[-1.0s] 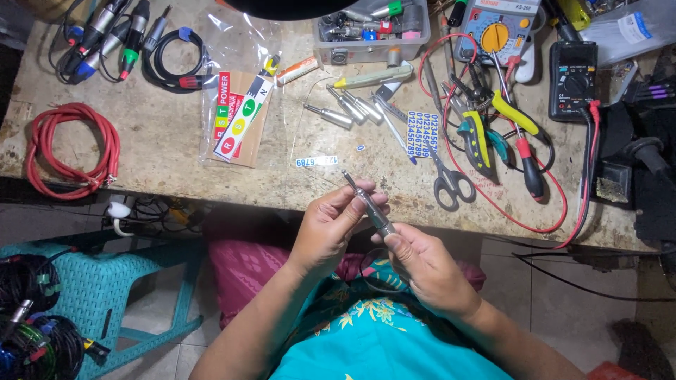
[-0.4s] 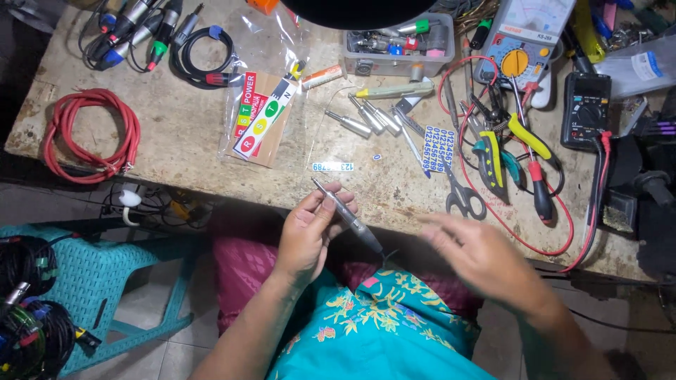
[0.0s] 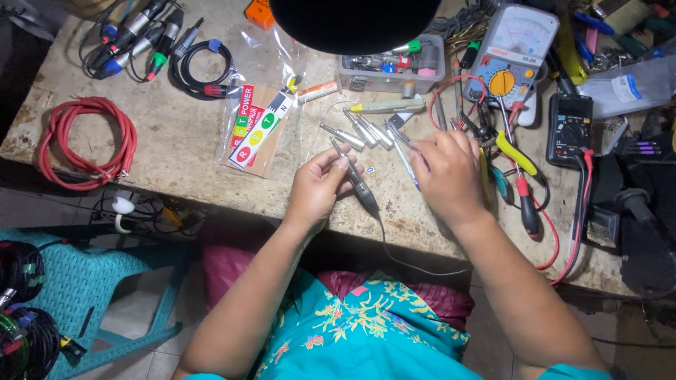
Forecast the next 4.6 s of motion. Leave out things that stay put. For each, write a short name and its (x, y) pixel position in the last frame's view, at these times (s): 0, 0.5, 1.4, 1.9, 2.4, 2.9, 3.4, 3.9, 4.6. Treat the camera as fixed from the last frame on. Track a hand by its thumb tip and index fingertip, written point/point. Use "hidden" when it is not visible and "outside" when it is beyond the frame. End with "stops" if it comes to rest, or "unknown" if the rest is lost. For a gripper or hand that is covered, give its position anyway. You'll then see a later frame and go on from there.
silver and black audio jack plug with cable: (357, 182) (354, 171) (344, 180) (349, 175) (344, 160) stops
small blue and white number sticker: (370, 170) (370, 170) hidden hidden hidden (359, 177) (352, 168) (353, 158) (361, 151)
thin metal cutter blade: (402, 136) (402, 136) (402, 136) (402, 136) (402, 136) (402, 136) (400, 138) (392, 145) (378, 156)
left hand: (346, 160)/(347, 145) (347, 162)/(338, 138) (348, 165)/(333, 140) (347, 164)/(348, 149) (343, 162)/(345, 148) (354, 182)/(354, 174) (349, 169)/(338, 160) (348, 158)/(332, 150) (360, 155)/(339, 138)
right hand: (410, 155)/(411, 147) (376, 175)/(375, 172) (371, 172)/(375, 173) (371, 169)/(380, 172) (367, 169)/(379, 172) (363, 187)/(361, 178) (399, 146)/(403, 134) (416, 113)/(420, 109) (383, 166)/(378, 154)

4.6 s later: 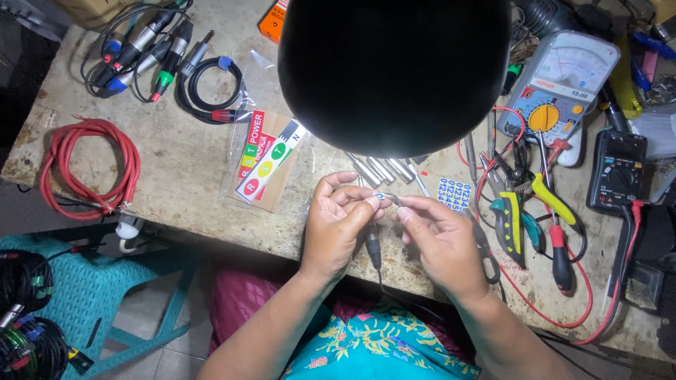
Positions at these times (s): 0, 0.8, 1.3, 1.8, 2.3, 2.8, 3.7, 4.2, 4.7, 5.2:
small blue and white number sticker: (379, 196) (378, 204) (378, 206) stops
thin metal cutter blade: (397, 202) (397, 212) (397, 217) (396, 219) (393, 222) (393, 222) (390, 228) (393, 226) stops
left hand: (377, 201)/(355, 176) (377, 210)/(367, 190) (375, 206)/(371, 192) (373, 207)/(371, 194) (373, 209)/(372, 194) (372, 211)/(370, 196) (372, 214)/(370, 199) stops
right hand: (402, 214)/(397, 199) (402, 224)/(398, 209) (399, 228)/(393, 213) (400, 229)/(392, 216) (398, 232)/(392, 218) (397, 235)/(392, 220) stops

